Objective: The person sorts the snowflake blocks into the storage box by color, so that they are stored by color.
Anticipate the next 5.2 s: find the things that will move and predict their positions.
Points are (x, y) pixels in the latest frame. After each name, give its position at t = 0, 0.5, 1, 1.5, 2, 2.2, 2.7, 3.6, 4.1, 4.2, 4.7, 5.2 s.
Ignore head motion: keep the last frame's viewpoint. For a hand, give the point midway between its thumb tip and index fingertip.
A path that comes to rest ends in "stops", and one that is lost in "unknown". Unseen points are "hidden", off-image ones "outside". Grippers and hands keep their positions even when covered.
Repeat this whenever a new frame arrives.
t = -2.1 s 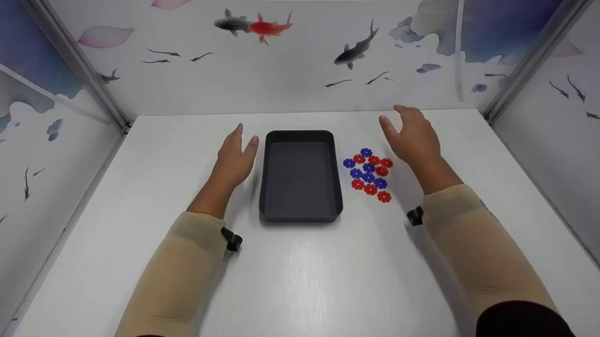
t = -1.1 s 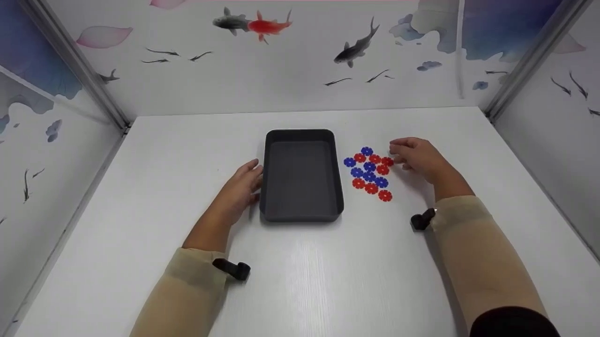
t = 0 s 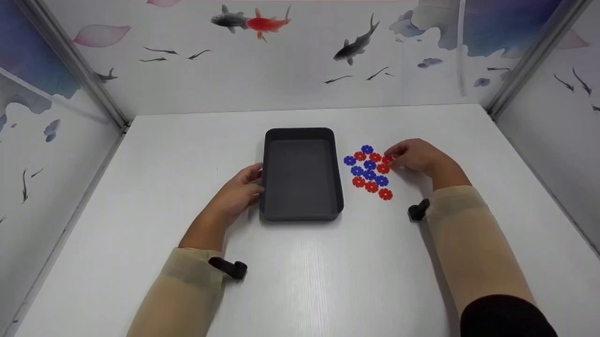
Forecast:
red snowflake block: (388, 160) (391, 157) (364, 138) (313, 131) (284, 136) (284, 140) (277, 147) stops
right hand: (391, 162) (394, 153) (368, 136) (318, 128) (289, 133) (290, 138) (288, 143) (309, 117) (351, 124) (360, 126) (386, 139) (390, 158)

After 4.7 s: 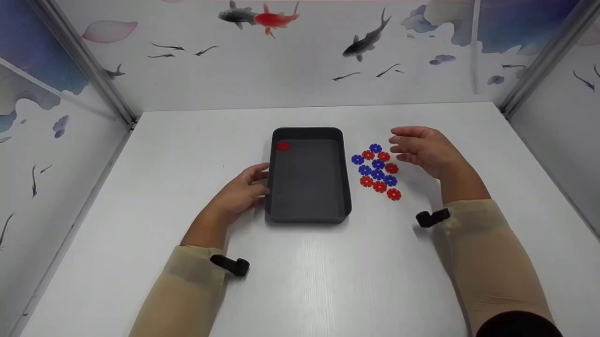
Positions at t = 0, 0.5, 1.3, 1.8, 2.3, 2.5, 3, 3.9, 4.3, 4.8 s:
red snowflake block: (392, 168) (392, 168) (391, 168) (395, 167) (396, 156) (396, 151) (368, 126) (303, 127) (294, 130) (298, 143)
right hand: (395, 138) (400, 157) (396, 167) (397, 168) (398, 157) (399, 150) (374, 124) (307, 125) (301, 127) (304, 138)

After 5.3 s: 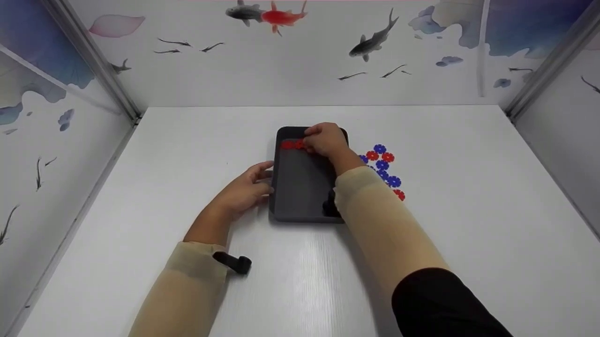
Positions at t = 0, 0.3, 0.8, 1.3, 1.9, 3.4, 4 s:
right hand: (309, 140) (309, 139) (302, 128) (319, 115) (375, 128) (393, 156) (394, 159)

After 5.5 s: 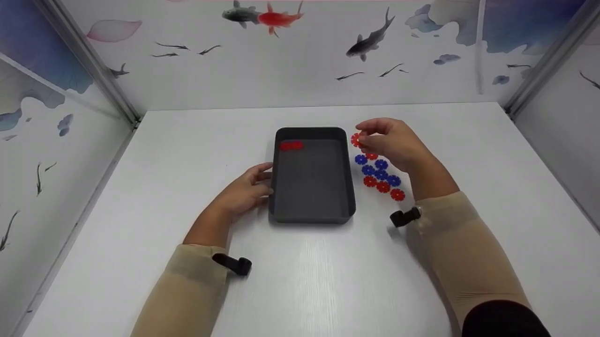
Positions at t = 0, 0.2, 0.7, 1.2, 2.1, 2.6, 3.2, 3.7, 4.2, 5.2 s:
red snowflake block: (357, 140) (338, 138) (310, 133) (307, 141) stops
right hand: (362, 136) (342, 135) (314, 128) (314, 135) (319, 136) (313, 126) (355, 120) (379, 133) (379, 147) (376, 157)

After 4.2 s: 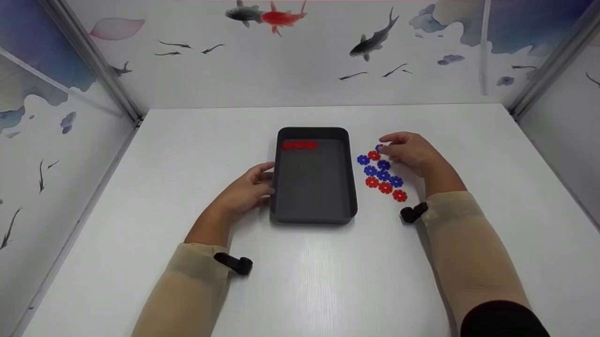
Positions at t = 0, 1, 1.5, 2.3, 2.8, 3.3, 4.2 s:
red snowflake block: (374, 155) (375, 156) (379, 151) (356, 134) (334, 133) (325, 138) (323, 143)
right hand: (381, 147) (378, 158) (381, 150) (362, 127) (341, 125) (333, 131) (331, 135)

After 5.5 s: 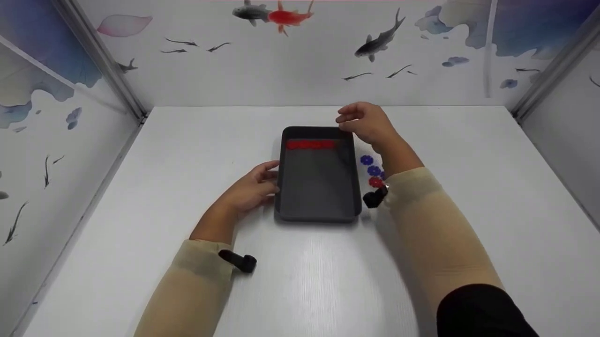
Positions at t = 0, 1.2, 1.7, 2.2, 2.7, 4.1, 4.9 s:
red snowflake block: (403, 195) (403, 195) (403, 195) (403, 196) (404, 196) (381, 160) (324, 140)
right hand: (344, 122) (404, 171) (407, 193) (407, 197) (409, 198) (383, 159) (329, 136)

